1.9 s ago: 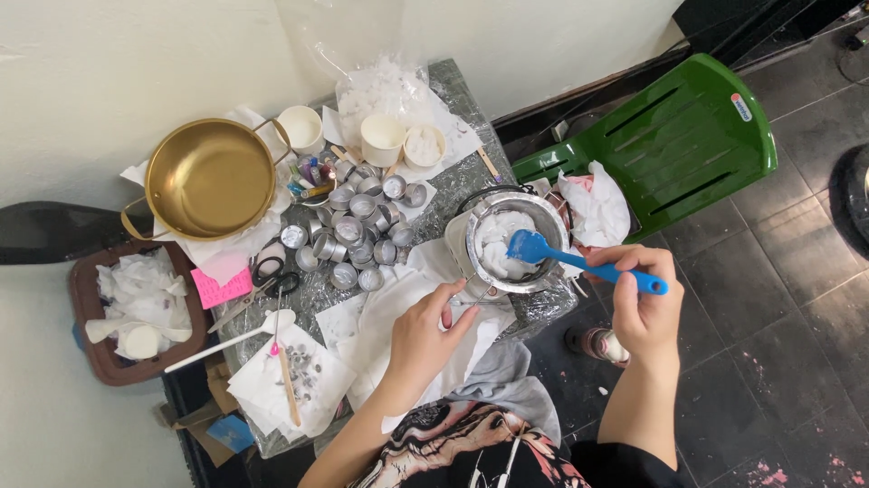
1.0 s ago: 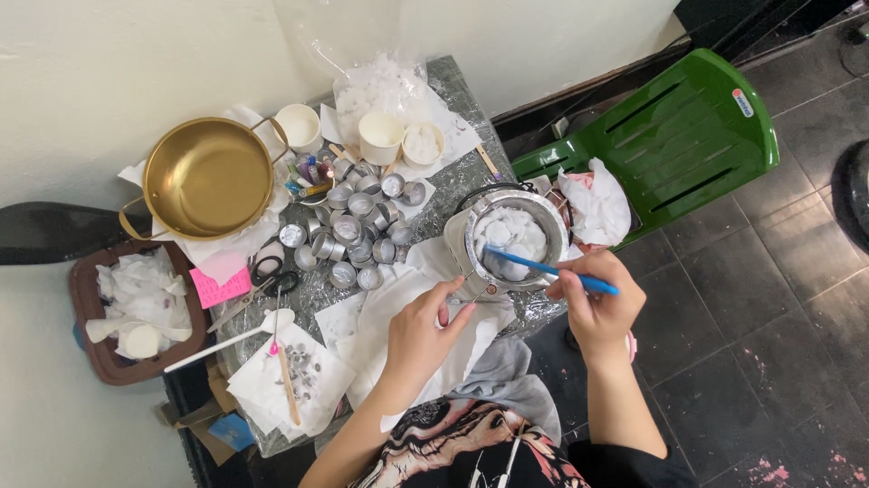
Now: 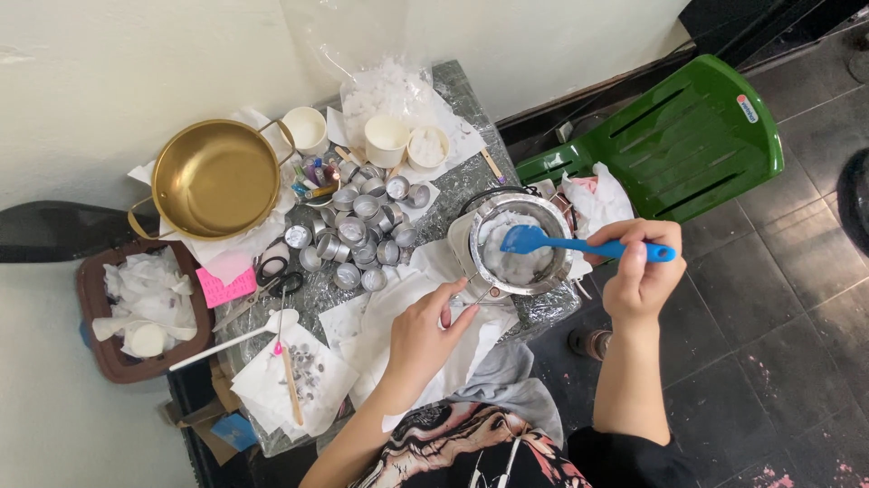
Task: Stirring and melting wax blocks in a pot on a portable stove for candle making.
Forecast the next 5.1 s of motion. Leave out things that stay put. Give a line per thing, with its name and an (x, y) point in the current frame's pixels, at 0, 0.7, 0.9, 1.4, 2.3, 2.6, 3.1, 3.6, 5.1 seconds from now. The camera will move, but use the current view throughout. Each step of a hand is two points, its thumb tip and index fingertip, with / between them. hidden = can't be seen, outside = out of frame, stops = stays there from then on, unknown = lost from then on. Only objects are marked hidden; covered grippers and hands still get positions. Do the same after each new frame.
blue silicone spatula: (581, 245) (591, 240) (555, 240) (587, 250) (574, 244) (588, 232) (589, 254) (596, 242) (518, 259)
right hand: (632, 238)/(624, 236) (645, 238)/(640, 234) (604, 237)/(601, 234) (634, 244)/(630, 243) (622, 242)/(624, 235) (642, 224)/(644, 223) (619, 255)/(642, 249) (623, 229)/(654, 230) (515, 266)/(534, 269)

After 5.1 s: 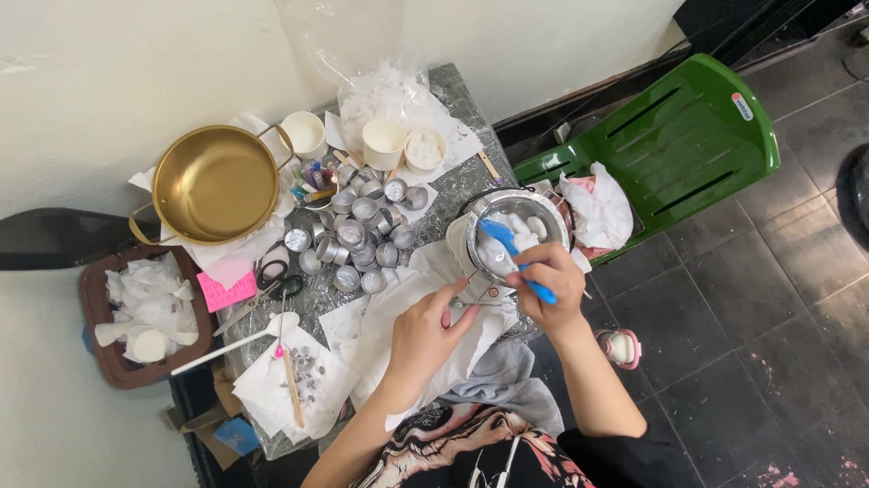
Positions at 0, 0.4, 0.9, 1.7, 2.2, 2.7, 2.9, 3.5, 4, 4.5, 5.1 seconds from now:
blue silicone spatula: (517, 258) (579, 269) (574, 247) (601, 233) (553, 283) (531, 298) (534, 297) (532, 296) (536, 294) (541, 296) (529, 296)
right hand: (514, 265)/(533, 268) (596, 271)/(616, 271) (598, 249)/(619, 246) (634, 231)/(654, 233) (558, 294)/(575, 304) (531, 325)/(546, 335) (536, 323)/(550, 332) (526, 327)/(545, 336) (530, 330)/(551, 337) (536, 329)/(559, 336) (524, 332)/(535, 330)

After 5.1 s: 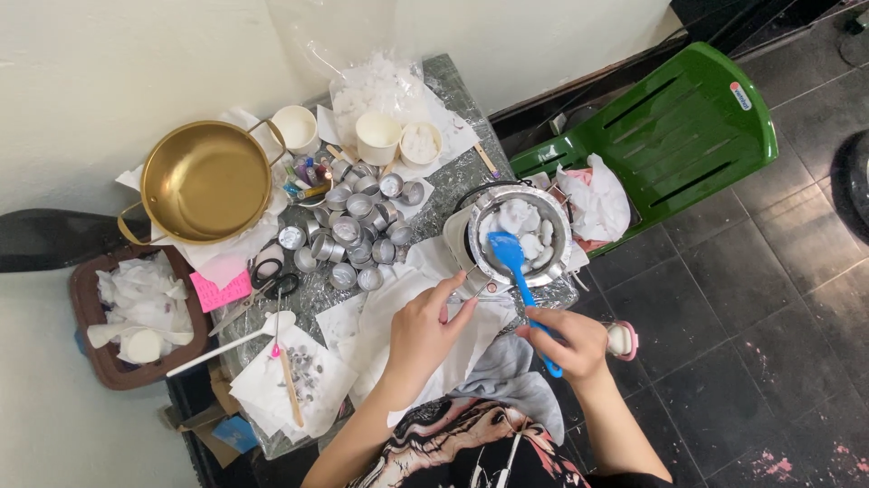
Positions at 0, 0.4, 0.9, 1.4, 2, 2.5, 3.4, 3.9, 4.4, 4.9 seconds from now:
blue silicone spatula: (525, 294) (535, 293) (564, 284) (557, 283) (557, 284) (559, 285) (555, 264) (566, 274) (556, 277) (544, 275)
right hand: (521, 330)/(532, 328) (528, 322)/(546, 328) (567, 317)/(590, 318) (571, 310)/(585, 307) (578, 307)/(585, 305) (582, 311)/(588, 306) (580, 285)/(588, 281) (603, 291)/(609, 289) (580, 292)/(585, 291) (572, 297)/(577, 294)

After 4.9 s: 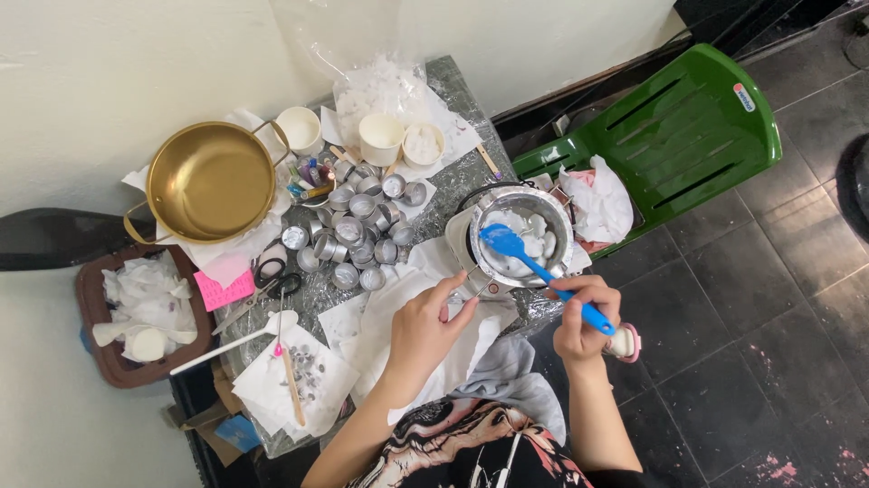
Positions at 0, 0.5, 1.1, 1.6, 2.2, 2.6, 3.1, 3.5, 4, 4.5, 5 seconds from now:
blue silicone spatula: (546, 275) (573, 275) (561, 272) (583, 282) (588, 277) (576, 268) (583, 282) (572, 260) (547, 259) (604, 255) (571, 205)
left hand: (475, 302)/(464, 274) (474, 302)/(463, 276) (474, 302)/(464, 276) (475, 307)/(457, 277) (481, 320)/(463, 282) (490, 331)/(476, 285) stops
right hand: (574, 297)/(579, 293) (598, 294)/(609, 290) (569, 294)/(580, 290) (606, 312)/(611, 296) (603, 306)/(602, 292) (577, 292)/(583, 288) (594, 311)/(603, 302) (581, 270)/(584, 274) (536, 280)/(545, 274) (625, 245)/(627, 250) (582, 177)/(591, 174)

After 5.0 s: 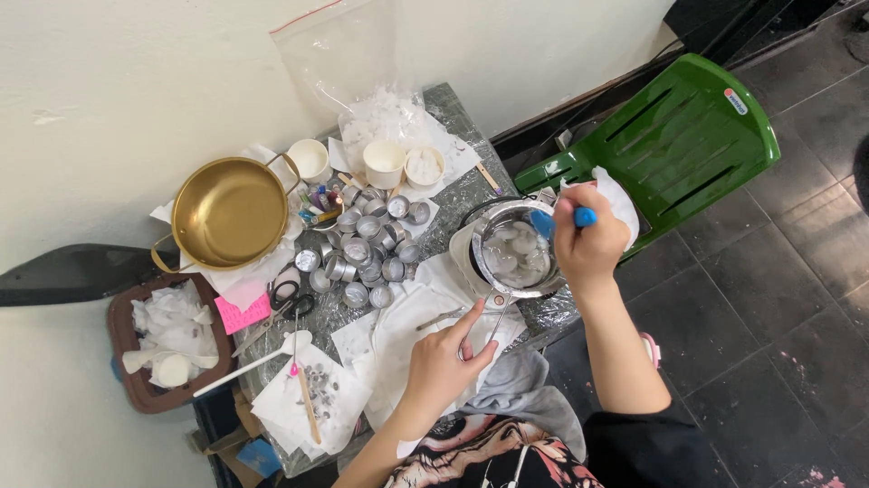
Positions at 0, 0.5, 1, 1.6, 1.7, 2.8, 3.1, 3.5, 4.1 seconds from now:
blue silicone spatula: (559, 221) (519, 241) (560, 249) (543, 281) (557, 284) (577, 289) (599, 279) (582, 282) (585, 266)
left hand: (493, 346)/(482, 300) (493, 344)/(483, 301) (485, 337)/(476, 293) stops
right hand: (568, 194)/(576, 190) (511, 236)/(506, 225) (578, 256)/(573, 248) (576, 317)/(553, 298) (610, 318)/(574, 300) (617, 312)/(595, 315) (672, 294)/(632, 294) (624, 290)/(607, 296) (627, 268)/(614, 263)

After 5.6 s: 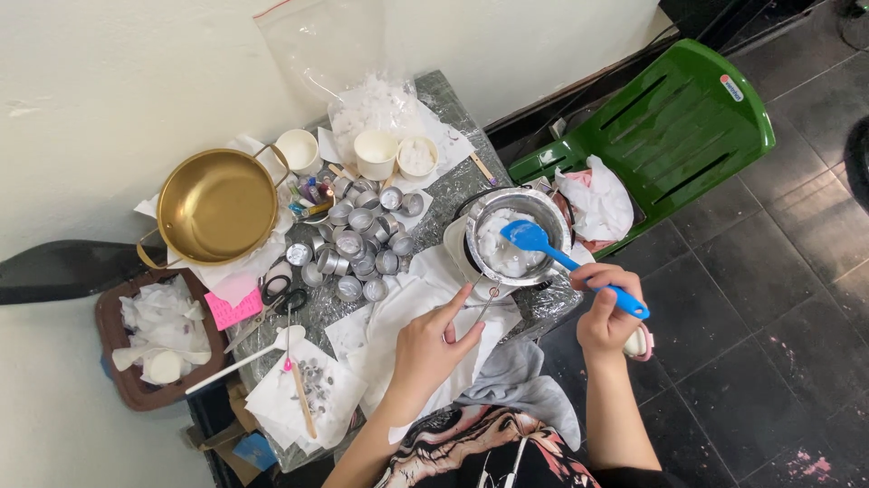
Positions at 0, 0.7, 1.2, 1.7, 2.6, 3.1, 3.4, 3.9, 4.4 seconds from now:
blue silicone spatula: (572, 266) (554, 258) (557, 243) (594, 253) (586, 264) (590, 265) (583, 269) (568, 266) (594, 289)
right hand: (605, 289)/(596, 280) (581, 271)/(571, 273) (600, 250)/(587, 254) (629, 259)/(618, 260) (656, 275)/(636, 271) (654, 275)/(635, 272) (612, 285)/(607, 277) (591, 287)/(587, 275) (629, 312)/(617, 298)

